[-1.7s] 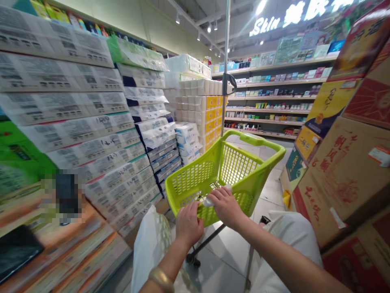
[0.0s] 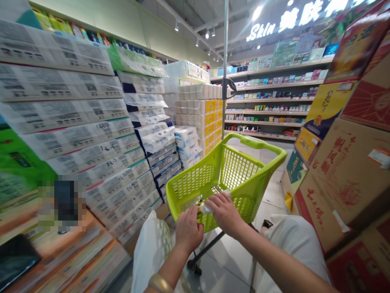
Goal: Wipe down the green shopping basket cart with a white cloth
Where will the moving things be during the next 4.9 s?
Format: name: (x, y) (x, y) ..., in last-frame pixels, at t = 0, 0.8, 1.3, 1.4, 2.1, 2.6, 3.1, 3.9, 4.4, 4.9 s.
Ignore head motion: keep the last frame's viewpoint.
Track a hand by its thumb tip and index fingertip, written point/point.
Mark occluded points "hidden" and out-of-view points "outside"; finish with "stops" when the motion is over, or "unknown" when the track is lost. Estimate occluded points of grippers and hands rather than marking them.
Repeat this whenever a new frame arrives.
white cloth: (210, 205) (230, 192) (226, 194) (232, 189) (223, 196) (230, 191) (231, 190) (209, 202) (220, 195) (229, 189)
left hand: (196, 224)/(200, 211) (194, 224)/(199, 210) (193, 224)/(197, 210) (193, 223)/(197, 209) (195, 223)/(199, 210) (193, 222)/(198, 209) (193, 221)/(197, 210) (191, 218)/(195, 209) stops
right hand: (212, 207)/(204, 204) (234, 193)/(227, 190) (229, 194)/(223, 193) (234, 191)/(227, 188) (225, 196)/(219, 196) (231, 192)/(225, 191) (232, 192)/(227, 190) (210, 204)/(205, 202) (223, 197)/(216, 195) (232, 191)/(226, 189)

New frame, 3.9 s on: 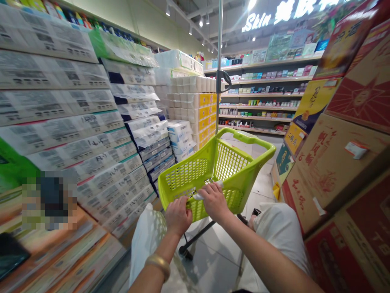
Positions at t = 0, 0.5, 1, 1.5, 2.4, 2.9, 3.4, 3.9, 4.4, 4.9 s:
white cloth: (202, 194) (213, 187) (221, 181) (211, 188) (230, 178) (206, 190) (222, 179) (211, 187) (198, 193) (217, 183)
right hand: (203, 196)/(198, 194) (215, 189)/(209, 187) (224, 183)/(218, 181) (216, 189)/(211, 186) (232, 179)/(227, 178) (209, 190)/(204, 189) (225, 181)/(219, 180) (216, 189)/(210, 186) (200, 195)/(195, 192) (220, 185)/(214, 183)

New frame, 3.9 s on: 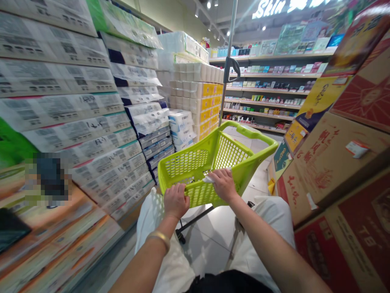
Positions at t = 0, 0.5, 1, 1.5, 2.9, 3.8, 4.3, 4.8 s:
white cloth: (210, 177) (196, 182) (216, 174) (210, 179) (209, 178) (219, 175) (200, 183) (196, 183)
right hand: (214, 180)/(208, 177) (199, 184)/(193, 182) (218, 176)/(213, 174) (213, 179)/(209, 177) (213, 179)/(208, 178) (222, 176)/(216, 173) (203, 184)/(198, 182) (198, 184)/(193, 182)

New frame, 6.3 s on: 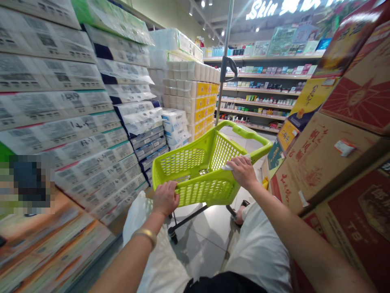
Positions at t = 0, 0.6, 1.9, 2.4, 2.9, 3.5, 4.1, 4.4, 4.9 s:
green shopping basket cart: (208, 166) (208, 165) (190, 166) (190, 165) (189, 166) (190, 166) (189, 167) (192, 168) (195, 164)
white cloth: (229, 166) (238, 162) (232, 165) (235, 166) (213, 174) (213, 175) (244, 168) (245, 170) (231, 181)
left hand: (174, 194)/(177, 186) (169, 185)/(174, 180) (205, 183)/(207, 169) (203, 184)/(206, 171) (203, 185)/(205, 172) (203, 185)/(205, 172) (204, 186)/(206, 173) (205, 187)/(207, 174) (196, 182)/(199, 172)
right hand: (231, 167)/(227, 165) (242, 163)/(236, 159) (236, 166)/(228, 162) (237, 167)/(231, 163) (217, 174)/(212, 170) (217, 176)/(211, 172) (246, 166)/(238, 167) (248, 168)/(241, 169) (234, 180)/(227, 176)

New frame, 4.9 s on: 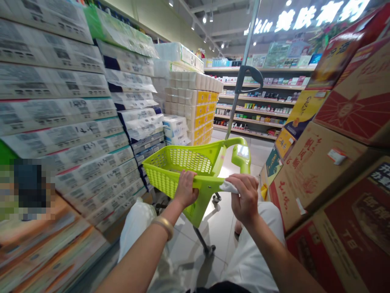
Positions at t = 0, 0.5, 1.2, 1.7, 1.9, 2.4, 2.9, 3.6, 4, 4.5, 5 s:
green shopping basket cart: (195, 169) (201, 165) (205, 165) (204, 166) (203, 167) (204, 165) (205, 157) (199, 156) (194, 159) (192, 167) (192, 175)
white cloth: (229, 187) (204, 197) (211, 157) (214, 152) (203, 152) (209, 156) (213, 163) (210, 165) (206, 166) (202, 166) (184, 176)
left hand: (196, 188)/(198, 178) (181, 178)/(186, 162) (197, 162)/(194, 170) (191, 160)/(188, 166) (191, 160)/(188, 166) (190, 160)/(187, 167) (187, 163)/(183, 173) (179, 167)/(176, 176) (175, 167)/(173, 176) (172, 166)/(169, 175) (170, 170)/(167, 178)
right hand: (233, 186)/(225, 182) (208, 197)/(197, 191) (215, 161)/(205, 156) (219, 153)/(215, 154) (206, 153)/(202, 156) (213, 159)/(206, 156) (218, 166)/(211, 157) (215, 169)/(208, 160) (210, 170)/(203, 161) (206, 171)/(200, 163) (191, 180)/(184, 169)

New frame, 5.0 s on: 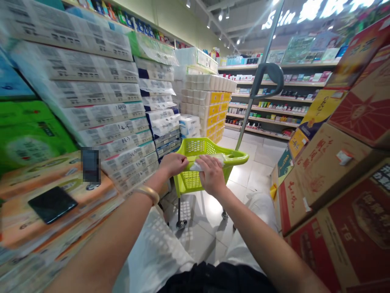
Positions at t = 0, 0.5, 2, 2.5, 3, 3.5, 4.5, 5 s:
green shopping basket cart: (205, 165) (206, 167) (215, 176) (215, 176) (214, 177) (214, 177) (198, 173) (199, 174)
white cloth: (199, 165) (209, 160) (212, 158) (207, 156) (211, 171) (218, 169) (215, 173) (224, 178)
left hand: (187, 160)/(184, 167) (188, 162)/(184, 170) (194, 169)/(191, 177) (195, 169)/(192, 176) (195, 170)/(192, 177) (194, 170)/(191, 179) (208, 165)/(214, 154) (208, 173)/(202, 180)
right hand: (204, 169)/(198, 160) (212, 164)/(207, 157) (212, 159)/(212, 160) (209, 160)/(208, 161) (213, 176)/(208, 169) (219, 175)/(214, 167) (217, 178)/(214, 173) (224, 179)/(217, 174)

